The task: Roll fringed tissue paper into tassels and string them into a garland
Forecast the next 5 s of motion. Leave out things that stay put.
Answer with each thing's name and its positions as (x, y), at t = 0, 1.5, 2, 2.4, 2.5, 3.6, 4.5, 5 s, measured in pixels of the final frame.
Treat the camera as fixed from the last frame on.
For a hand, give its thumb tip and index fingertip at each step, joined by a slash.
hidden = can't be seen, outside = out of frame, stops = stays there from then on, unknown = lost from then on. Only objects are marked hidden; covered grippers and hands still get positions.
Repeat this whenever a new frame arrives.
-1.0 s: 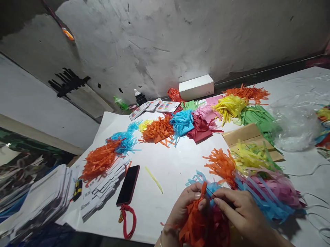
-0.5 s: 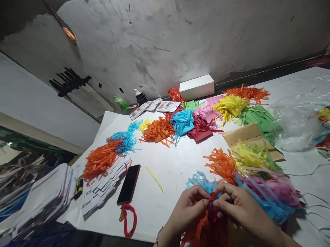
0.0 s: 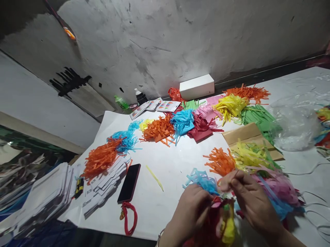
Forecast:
bunch of multicolored paper tassels: (235, 196) hidden (214, 166) (213, 166) (213, 165) (203, 163) (211, 171) (220, 169)
long white ribbon string: (222, 196) (227, 220) (258, 213) (276, 213) (278, 214) (252, 192) (243, 207) (241, 211)
right hand: (229, 181)/(227, 189) outside unknown

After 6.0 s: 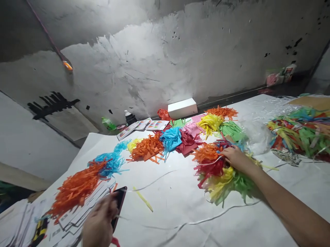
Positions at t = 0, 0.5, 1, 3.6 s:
bunch of multicolored paper tassels: (225, 173) (223, 169) (223, 176) (197, 182)
long white ribbon string: (155, 182) (164, 191) (186, 184) (240, 175)
left hand: (114, 195)/(108, 204) (222, 173)/(223, 172) (177, 160)/(173, 165) (153, 163)/(152, 163)
right hand: (221, 159)/(220, 155) (219, 169)/(218, 170) (238, 156)/(232, 148) (257, 172)/(250, 169)

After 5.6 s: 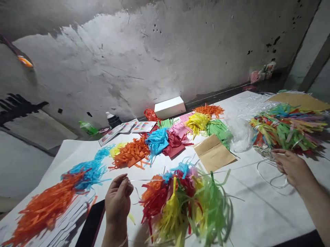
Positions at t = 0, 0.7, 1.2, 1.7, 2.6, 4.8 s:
bunch of multicolored paper tassels: (183, 202) (186, 202) (197, 199) (190, 206) (219, 207) (198, 244)
long white ribbon string: (240, 167) (155, 185) (147, 182) (132, 198) (221, 234) (309, 225)
left hand: (130, 177)/(126, 176) (144, 191)/(143, 193) (123, 191)/(124, 193) (105, 199)/(108, 199) outside (190, 198)/(195, 199)

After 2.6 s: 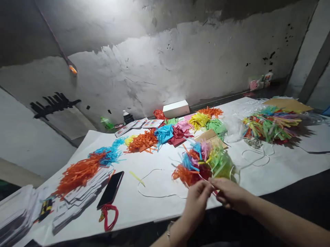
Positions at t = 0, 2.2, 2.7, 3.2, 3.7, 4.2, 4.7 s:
bunch of multicolored paper tassels: (204, 165) (187, 175) (160, 175) (188, 187) (188, 182) stops
long white ribbon string: (204, 180) (253, 164) (231, 197) (255, 240) (209, 187) (201, 187) (198, 189)
left hand: (210, 185)/(211, 193) (184, 153)/(187, 155) (153, 152)/(155, 151) (204, 177)/(208, 180) (196, 182)/(199, 184) (199, 188)/(202, 182) (193, 191)/(193, 189)

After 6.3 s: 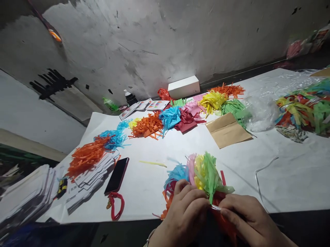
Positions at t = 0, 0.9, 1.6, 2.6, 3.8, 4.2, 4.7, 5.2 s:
bunch of multicolored paper tassels: (199, 185) (197, 199) (213, 209) (235, 237) (219, 213) (219, 205) (210, 204) (185, 193)
long white ribbon string: (216, 207) (233, 218) (254, 226) (268, 244) hidden hidden hidden (221, 184)
left hand: (203, 202)/(212, 205) (227, 239)/(229, 213) (206, 215)/(206, 179) (247, 239)/(240, 206) (216, 213)/(221, 194) outside/(231, 216) (228, 222)/(217, 194) (195, 194)/(190, 172)
right hand: (222, 212)/(224, 225) (213, 227)/(210, 224) (218, 213)/(214, 213) (233, 219)/(222, 211) (218, 206)/(217, 213) (218, 206)/(221, 209) (225, 218)/(213, 185) (259, 215)/(248, 217)

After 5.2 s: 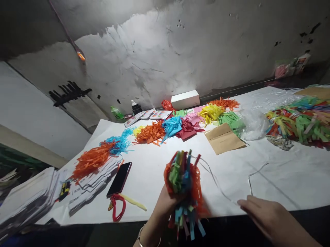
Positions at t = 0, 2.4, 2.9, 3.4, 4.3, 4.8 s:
bunch of multicolored paper tassels: (185, 189) (184, 172) (183, 171) (192, 175) (209, 182) (210, 187)
long white ribbon string: (217, 184) (181, 166) (192, 167) (190, 169) (202, 179) (207, 183)
left hand: (192, 188)/(189, 172) (189, 176)/(193, 167) (190, 180)/(193, 173) unknown
right hand: (248, 210)/(239, 212) (217, 186)/(218, 191) (215, 188)/(216, 192) (215, 190)/(214, 197) (213, 176)/(206, 176) (212, 184)/(212, 190)

